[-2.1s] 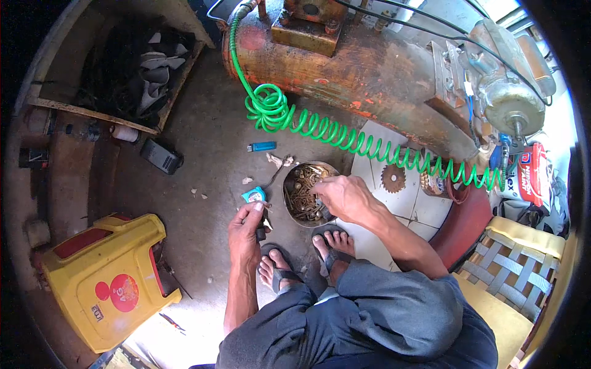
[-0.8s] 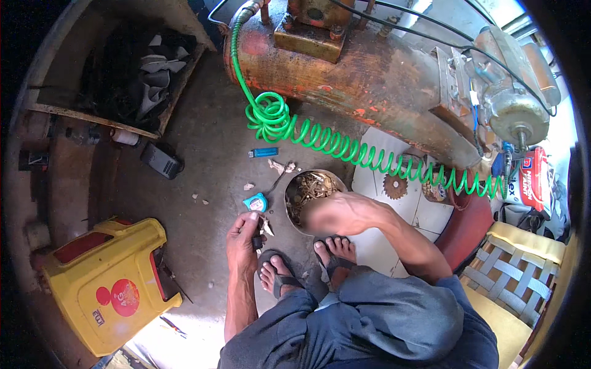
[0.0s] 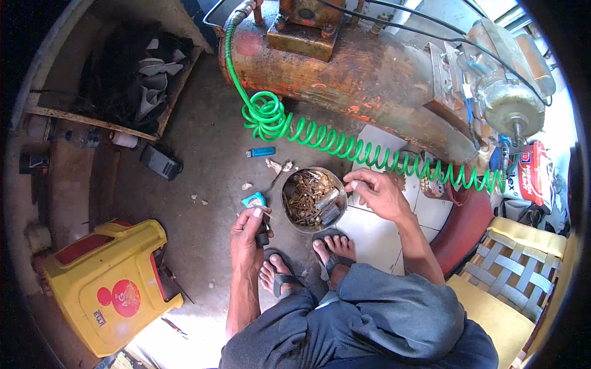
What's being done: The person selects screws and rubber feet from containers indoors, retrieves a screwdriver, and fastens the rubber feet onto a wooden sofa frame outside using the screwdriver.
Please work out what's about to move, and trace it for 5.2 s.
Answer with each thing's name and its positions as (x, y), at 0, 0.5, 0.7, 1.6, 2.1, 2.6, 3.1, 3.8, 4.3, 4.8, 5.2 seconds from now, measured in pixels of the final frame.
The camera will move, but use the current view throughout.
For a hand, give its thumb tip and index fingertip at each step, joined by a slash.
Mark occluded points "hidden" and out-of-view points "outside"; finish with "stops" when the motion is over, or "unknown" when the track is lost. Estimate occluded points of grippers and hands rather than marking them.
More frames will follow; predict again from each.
black rubber feet: (262, 238) (291, 234) hidden hidden hidden hidden hidden hidden hidden hidden hidden
small bunch of screws: (267, 213) (305, 213) hidden hidden hidden hidden hidden hidden hidden hidden hidden
flat grey box: hidden hidden hidden (506, 96) (506, 96) (507, 89) (544, 148) hidden hidden hidden hidden
yellow cardboard screw box: hidden hidden hidden (496, 79) (496, 79) (496, 79) (496, 79) (515, 103) hidden hidden hidden
left hand: (258, 210)/(266, 210) (297, 209)/(300, 210) (315, 205)/(313, 204) (379, 190)/(355, 188) (474, 180)/(460, 190) (486, 173)/(471, 178) (474, 194)/(457, 200) (448, 217)/(416, 204) outside/(174, 355) unknown
right hand: (355, 182)/(348, 179) (365, 185)/(358, 181) (376, 186)/(369, 178) (432, 230)/(430, 229) (485, 229)/(479, 228) (536, 128)/(547, 128) (562, 180)/(560, 177) (542, 130)/(544, 110) unknown

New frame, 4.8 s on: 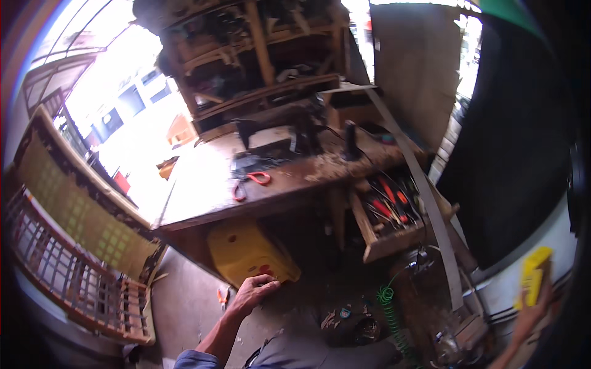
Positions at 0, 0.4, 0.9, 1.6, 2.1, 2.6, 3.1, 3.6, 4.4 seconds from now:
black rubber feet: hidden (118, 223) (86, 194) hidden hidden hidden (103, 172) (108, 170) (111, 175)
small bunch of screws: hidden hidden hidden (120, 172) (112, 178) (108, 173) (112, 164) (116, 164) (119, 169)
yellow cardboard screw box: (534, 275) (168, 155) (152, 157) (169, 167) (179, 180) stops
left hand: (278, 280)/(278, 284) (116, 221)/(121, 229) (93, 185)/(93, 190) (122, 169)/(123, 174) (110, 177)/(111, 181) (107, 171)/(108, 175) (110, 163)/(113, 164) (115, 162)/(118, 164) (118, 166)/(121, 169)
right hand: (528, 287)/(547, 267) (166, 164)/(173, 137) (166, 144)/(168, 134) (159, 155)/(162, 156) (154, 150)/(158, 153) (153, 164)/(156, 167) (154, 169)/(158, 168) (153, 136)/(155, 137) (158, 156)/(159, 154)

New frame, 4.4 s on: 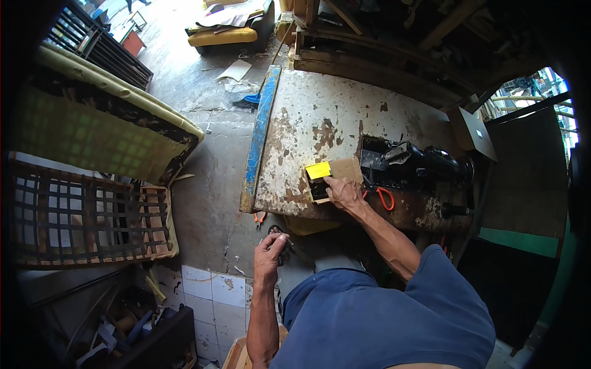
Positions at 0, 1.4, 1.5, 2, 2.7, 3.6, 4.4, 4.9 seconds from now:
small bunch of screws: (290, 242) (289, 227) (289, 227) (283, 235) (286, 236) (295, 237) (295, 234) (331, 247)
left hand: (284, 234)/(287, 235) (284, 219)/(287, 222) (285, 219)/(287, 222) (279, 228)/(281, 230) (281, 229)/(283, 231) (290, 229)/(292, 231) (290, 227)/(293, 228) (327, 239)/(327, 241)
right hand: (329, 188)/(323, 173) (326, 186)/(328, 185) (327, 186)/(328, 185) (318, 190)/(311, 187) (333, 175)/(331, 175) (336, 176)/(326, 162) (328, 191)/(331, 187) (350, 246)/(347, 240)

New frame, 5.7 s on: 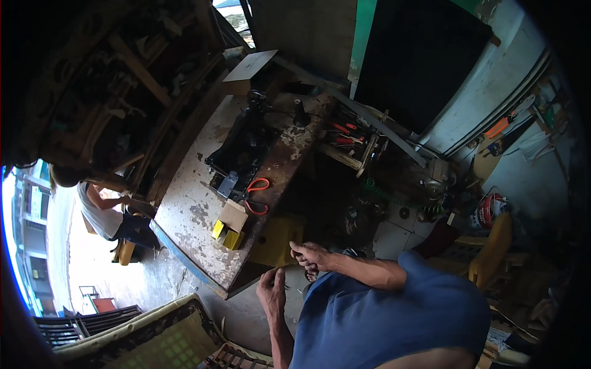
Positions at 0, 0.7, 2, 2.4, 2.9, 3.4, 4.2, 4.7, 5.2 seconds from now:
yellow-handled screwdriver: hidden hidden hidden hidden hidden hidden hidden (399, 85) (272, 352)
left hand: (280, 267)/(279, 266) (350, 180)/(351, 186) (350, 240)/(351, 241) (337, 272)/(338, 273) (320, 332)/(318, 330) (341, 301)/(340, 298) (371, 267)/(371, 271) (352, 263)/(351, 266) (305, 367)/(308, 367)
right hand: (291, 240)/(294, 254) (363, 174)/(365, 186) (389, 198)/(393, 205) (375, 216)/(379, 223) (375, 263)/(376, 265) (388, 218)/(389, 221) (368, 92)/(369, 96) (401, 75)/(395, 76) (248, 345)/(260, 347)

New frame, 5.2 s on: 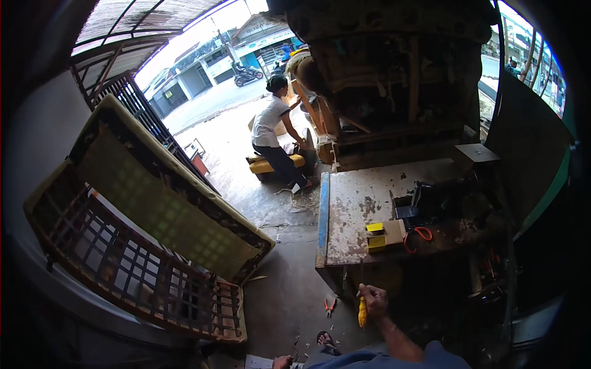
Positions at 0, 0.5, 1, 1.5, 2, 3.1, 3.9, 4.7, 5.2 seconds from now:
black rubber feet: hidden hidden hidden hidden (215, 124) (228, 103) (246, 105) (254, 105) (251, 107)
yellow-handled screwdriver: (362, 306) (243, 234) (215, 154) (258, 162) hidden (242, 113) (248, 98) (266, 89) (264, 90)
cardboard-covered sofa backrest: hidden (272, 106) (272, 106) (272, 106) (272, 106) (272, 106) (272, 106) (279, 97) (278, 95)
left hand: (291, 355)/(292, 358) (234, 306)/(237, 309) (176, 140)/(175, 133) (208, 108)/(208, 105) (214, 123)/(215, 122) (229, 101)/(229, 102) (248, 103)/(248, 104) (255, 104)/(257, 105) (252, 106)/(253, 107)
right hand: (362, 284)/(359, 296) (242, 212)/(243, 224) (214, 146)/(216, 153) (255, 158)/(258, 161) (252, 146)/(255, 147) (243, 111)/(243, 113) (251, 97)/(249, 98) (268, 88)/(267, 88) (266, 89)/(265, 89)

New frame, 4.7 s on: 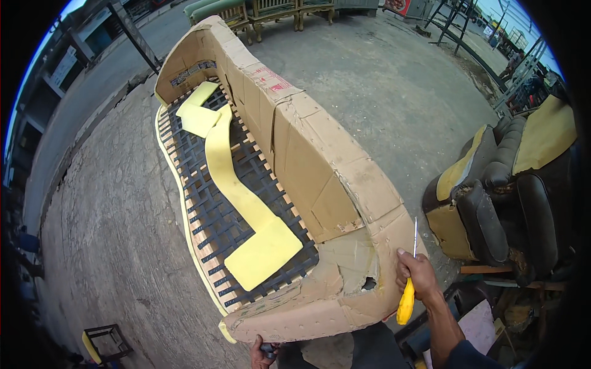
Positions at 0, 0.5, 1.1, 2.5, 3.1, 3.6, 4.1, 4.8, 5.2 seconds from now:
black rubber feet: (269, 350) (249, 355) (231, 347) (401, 354) hidden (56, 278) (65, 178) (161, 141) (165, 144)
yellow-handled screwdriver: (408, 291) (388, 311) (355, 270) (464, 334) outside (107, 324) (88, 191) (163, 164) (165, 164)
cardboard-covered sofa backrest: (300, 166) (286, 153) (282, 150) (319, 116) stops
webbed wooden sofa base: (231, 194) (231, 194) (231, 194) (231, 194) (231, 194) (231, 194) (231, 194) (217, 167) (226, 169)
left hand: (254, 332)/(269, 331) (229, 340)/(246, 339) (214, 335)/(223, 331) (409, 333)/(406, 332) unknown
right hand: (400, 246)/(408, 270) (379, 265)/(386, 287) (340, 265)/(362, 280) (462, 302)/(464, 316) outside (100, 309)/(105, 318) (90, 173)/(95, 181) (175, 156)/(174, 161) (179, 159)/(174, 161)

